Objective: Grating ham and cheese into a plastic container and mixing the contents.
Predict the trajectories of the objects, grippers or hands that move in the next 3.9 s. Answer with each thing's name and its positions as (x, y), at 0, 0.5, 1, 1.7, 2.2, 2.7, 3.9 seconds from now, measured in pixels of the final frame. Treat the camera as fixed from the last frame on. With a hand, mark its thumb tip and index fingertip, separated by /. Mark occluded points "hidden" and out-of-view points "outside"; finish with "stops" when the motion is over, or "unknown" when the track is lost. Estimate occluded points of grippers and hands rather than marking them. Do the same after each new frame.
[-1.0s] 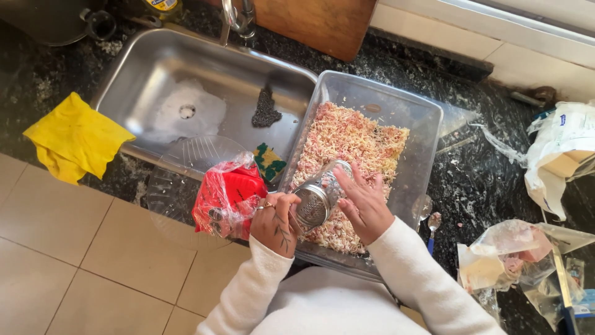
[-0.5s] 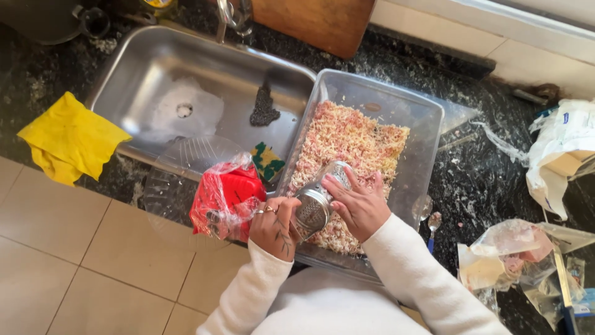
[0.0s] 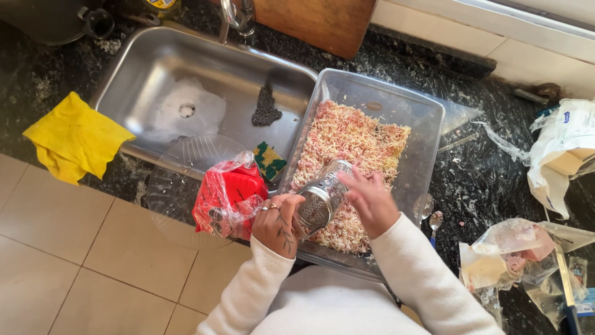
cylindrical metal grater: (324, 195) (322, 194) (322, 193) (321, 196) (326, 197) (326, 195) (354, 174)
left hand: (293, 213)/(299, 199) (300, 207)/(295, 199) (299, 208)/(297, 198) (299, 210)/(298, 203) (292, 215)/(307, 203) (292, 212)/(300, 195) (336, 146)/(330, 149)
right hand: (350, 196)/(338, 177) (345, 194)/(344, 186) (334, 220)/(338, 187) (354, 208)/(328, 182) (369, 190)/(347, 164) (359, 186)/(350, 157) (372, 198)/(392, 153)

